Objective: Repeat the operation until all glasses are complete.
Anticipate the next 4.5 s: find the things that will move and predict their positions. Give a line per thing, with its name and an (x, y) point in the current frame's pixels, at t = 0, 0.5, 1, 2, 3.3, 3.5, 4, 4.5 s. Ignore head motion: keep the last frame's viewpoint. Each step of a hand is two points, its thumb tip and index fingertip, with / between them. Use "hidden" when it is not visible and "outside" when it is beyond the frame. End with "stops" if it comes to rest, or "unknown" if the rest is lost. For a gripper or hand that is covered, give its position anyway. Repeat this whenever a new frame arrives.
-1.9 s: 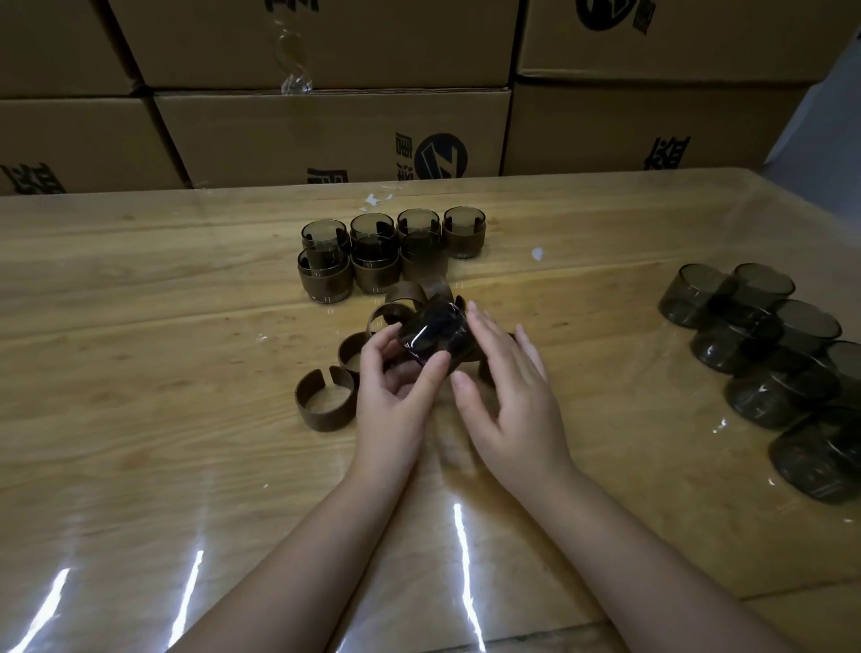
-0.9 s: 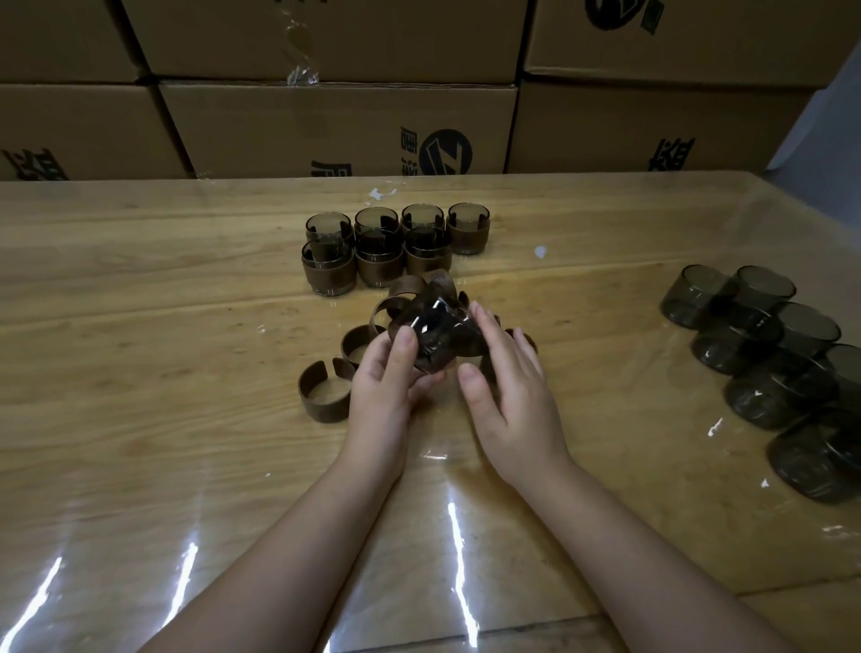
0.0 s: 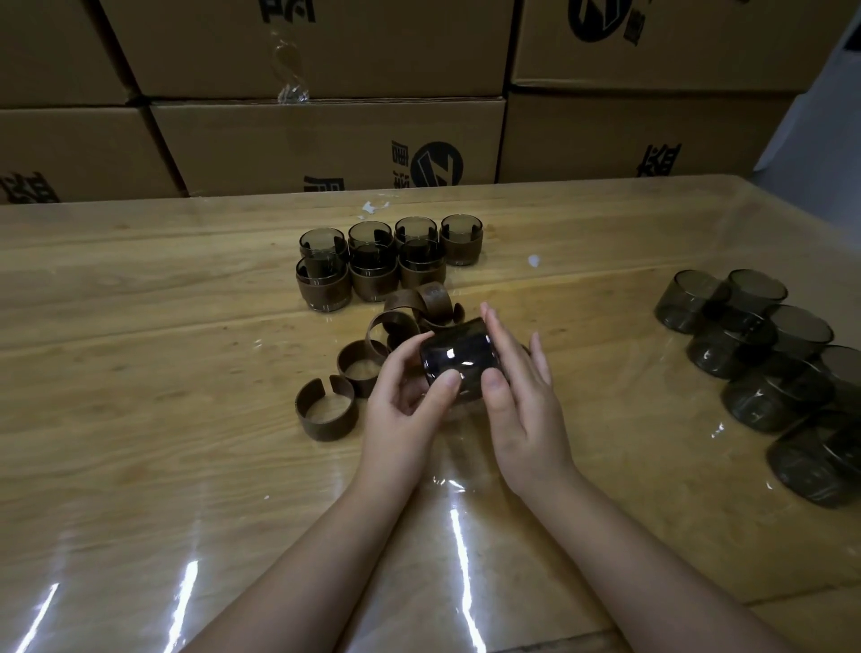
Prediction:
smoky glass cup: (460, 358) (409, 331) (445, 345) (430, 382) (463, 399) (456, 399) (465, 403) (457, 408)
left hand: (456, 377)/(438, 335) (407, 344)/(390, 319) (432, 366)/(402, 312) (435, 371)/(431, 332) (438, 363)/(461, 369) (447, 375)/(455, 361) (487, 401)/(454, 354) (500, 418)/(454, 365)
right hand: (490, 356)/(488, 304) (460, 379)/(458, 323) (465, 376)/(450, 372) (450, 388)/(436, 392) (446, 396)/(458, 342) (456, 393)/(458, 353) (490, 353)/(444, 376) (472, 370)/(433, 396)

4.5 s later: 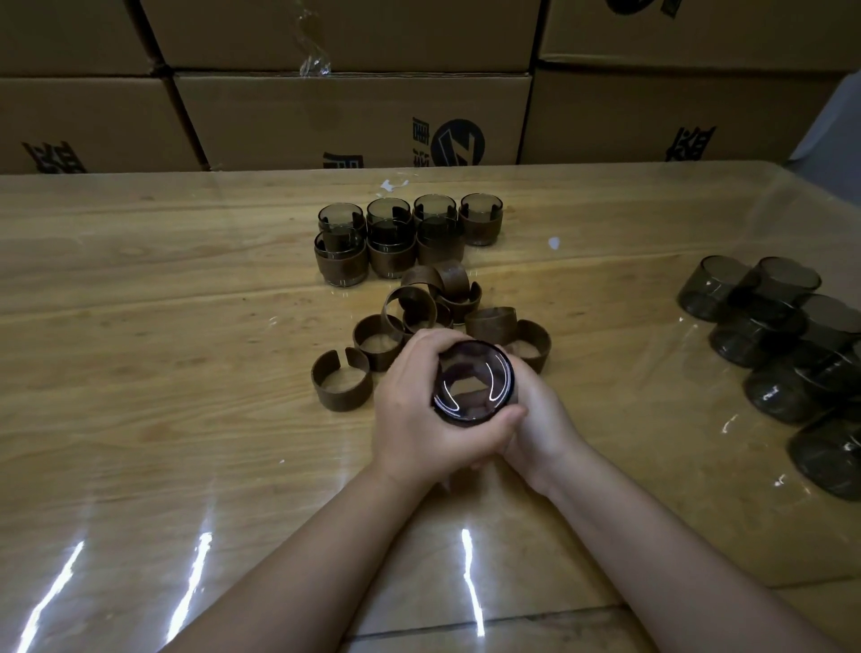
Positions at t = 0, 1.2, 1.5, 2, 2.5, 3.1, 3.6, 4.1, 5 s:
smoky glass cup: (472, 382) (487, 377) (485, 373) (489, 378) (488, 378) stops
brown split-ring sleeve: (526, 346) (529, 351) (538, 350) (548, 351) (543, 346) (510, 357) (484, 365) (487, 365) (481, 389)
left hand: (516, 392)/(471, 339) (512, 415)/(487, 332) (519, 408)/(485, 329) (516, 410)/(484, 331) (515, 412)/(489, 332) (525, 408)/(484, 328) (473, 346)/(482, 324) (473, 345)/(480, 317) (455, 348)/(468, 329)
right hand: (487, 347)/(448, 370) (544, 342)/(549, 346) (550, 330)/(552, 336) (552, 320)/(541, 337) (551, 317)/(549, 339) (528, 325)/(510, 345) (500, 345)/(483, 337) (512, 337)/(477, 323) (508, 338)/(474, 326)

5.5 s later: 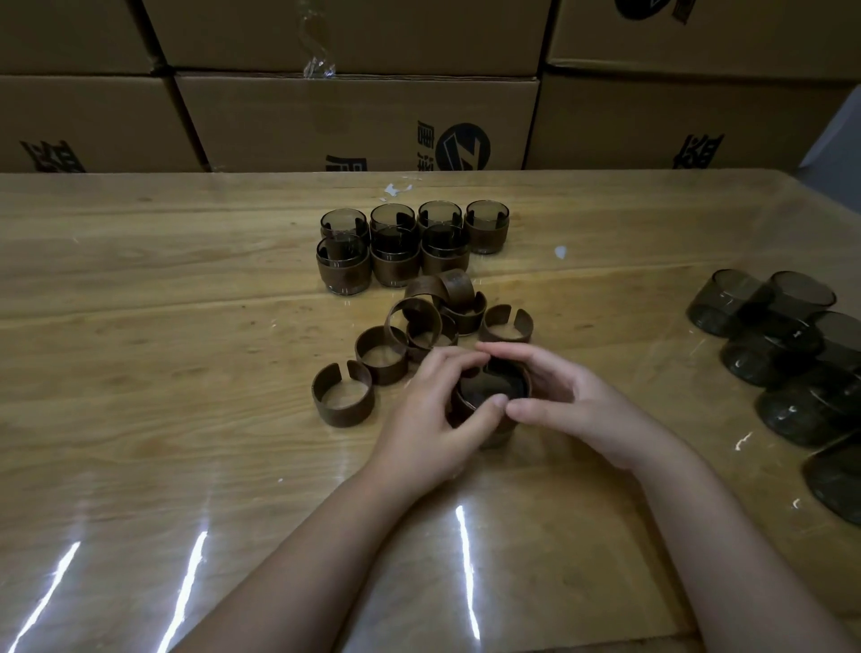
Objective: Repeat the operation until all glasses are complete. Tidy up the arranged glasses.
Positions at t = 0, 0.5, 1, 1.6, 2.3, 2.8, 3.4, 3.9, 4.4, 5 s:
smoky glass cup: (491, 397) (489, 398) (489, 399) (488, 397) (482, 360) (485, 363) (479, 360) (521, 343) (524, 257) (495, 253)
brown split-ring sleeve: (491, 408) (489, 411) (489, 416) (486, 413) (482, 361) (485, 361) (480, 359) (517, 350) (521, 261) (495, 260)
left hand: (507, 402)/(495, 358) (512, 417)/(497, 347) (506, 429)/(484, 346) (509, 422)/(470, 347) (479, 395)/(447, 302) (463, 391)/(454, 313) (477, 391)/(441, 301) (491, 407)/(479, 321) (480, 389)/(496, 388) (483, 393)/(499, 393)
right hand: (508, 409)/(481, 347) (511, 410)/(490, 354) (515, 421)/(488, 364) (501, 428)/(479, 354) (466, 380)/(488, 334) (489, 365)/(468, 342) (489, 363)/(467, 339) (507, 367)/(531, 317) (514, 264)/(540, 238) (484, 270)/(513, 227)

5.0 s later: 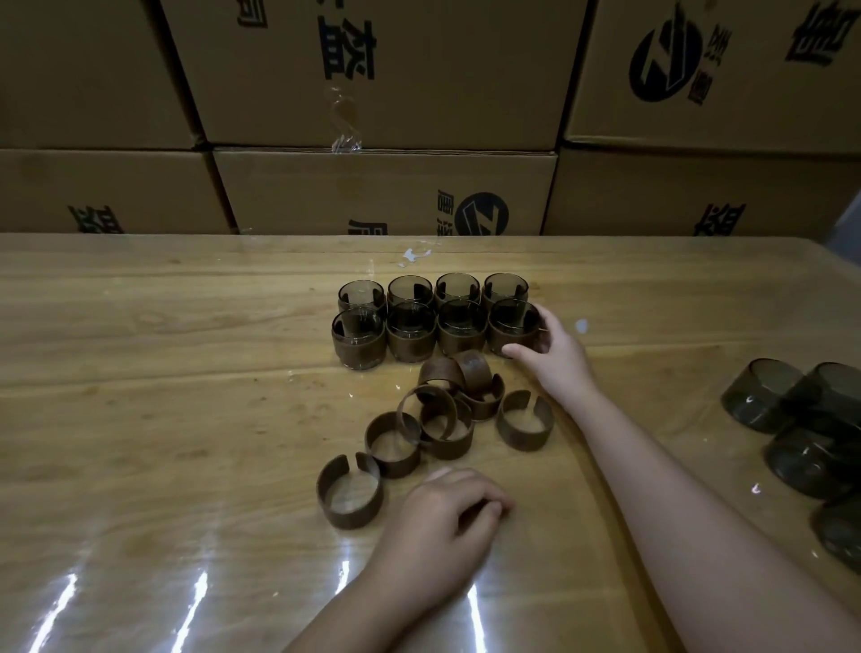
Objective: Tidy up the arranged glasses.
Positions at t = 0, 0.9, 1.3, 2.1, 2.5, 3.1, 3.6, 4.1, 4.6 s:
brown split-ring sleeve: (523, 420) (523, 420) hidden hidden (545, 530) stops
smoky glass cup: (761, 394) (761, 394) (761, 394) (761, 394) (761, 394) (580, 383) (448, 493) (486, 514) (494, 533)

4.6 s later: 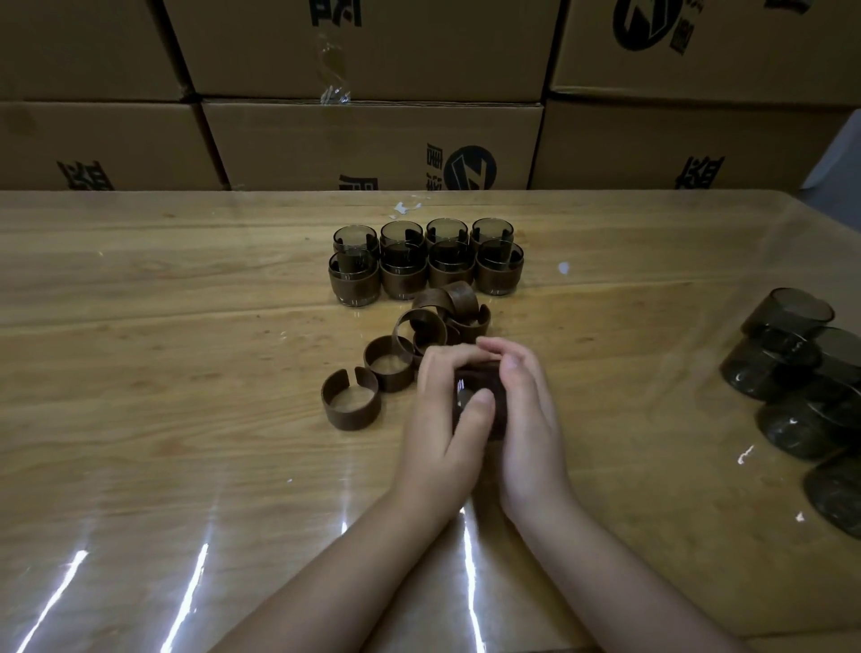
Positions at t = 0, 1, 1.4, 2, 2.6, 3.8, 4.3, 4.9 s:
brown split-ring sleeve: (516, 365) (516, 365) (516, 365) (516, 365) (516, 365) (516, 365) (511, 373) (515, 392)
smoky glass cup: (478, 401) (473, 407) (485, 423) (479, 410) (456, 424) (480, 369) (454, 364) (479, 379)
left hand: (492, 385)/(500, 354) (444, 364)/(470, 361) (495, 404)/(497, 383) (473, 368)/(495, 373) (444, 364)/(473, 371) (519, 385)/(455, 318) (495, 403)/(448, 316) (500, 390)/(481, 333)
right hand: (499, 356)/(468, 340) (474, 381)/(449, 355) (488, 358)/(440, 351) (490, 383)/(468, 345) (472, 385)/(436, 382) (513, 364)/(459, 369) (521, 379)/(517, 390) (527, 367)/(533, 388)

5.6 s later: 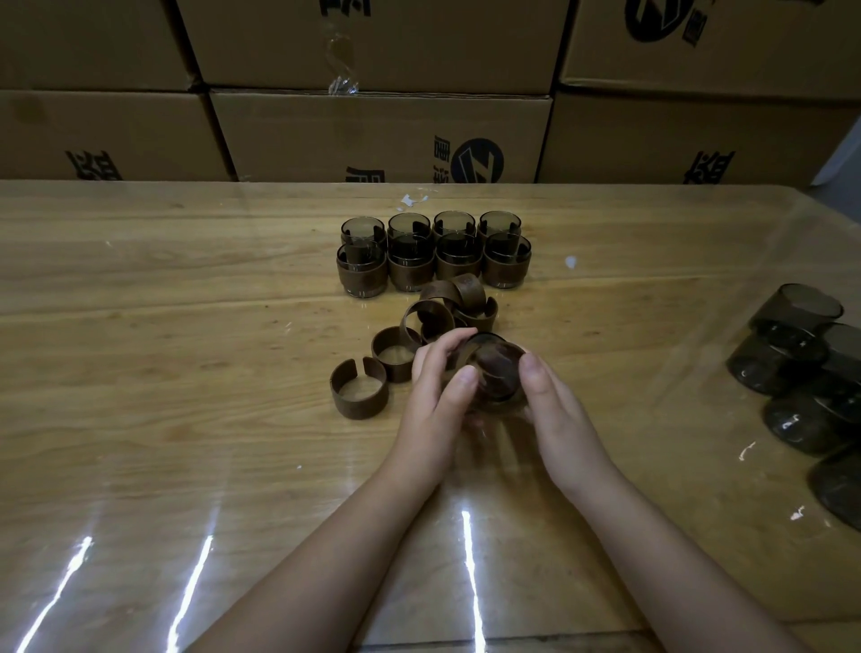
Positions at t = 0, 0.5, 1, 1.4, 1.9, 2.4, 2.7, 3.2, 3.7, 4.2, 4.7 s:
brown split-ring sleeve: (509, 377) (512, 378) (517, 377) (513, 379) (500, 361) (504, 362) (504, 362) (508, 365) (503, 385) (492, 392) (480, 370)
smoky glass cup: (484, 370) (488, 374) (492, 376) (499, 379) (496, 361) (501, 362) (505, 361) (509, 362) (503, 384) (491, 395) (480, 372)
left hand: (478, 367)/(482, 329) (482, 373)/(486, 333) (496, 379)/(486, 333) (503, 387)/(491, 335) (489, 365)/(471, 331) (490, 364)/(479, 337) (491, 359)/(480, 336) (486, 355)/(490, 338) (508, 387)/(501, 354) (463, 344)/(500, 348) (468, 353)/(478, 332)
right hand: (525, 358)/(478, 344) (535, 355)/(489, 362) (548, 351)/(495, 373) (540, 355)/(502, 376) (523, 344)/(485, 343) (531, 349)/(491, 339) (532, 347)/(492, 336) (543, 347)/(498, 323) (478, 400)/(472, 344) (476, 398)/(509, 308) (487, 382)/(485, 331)

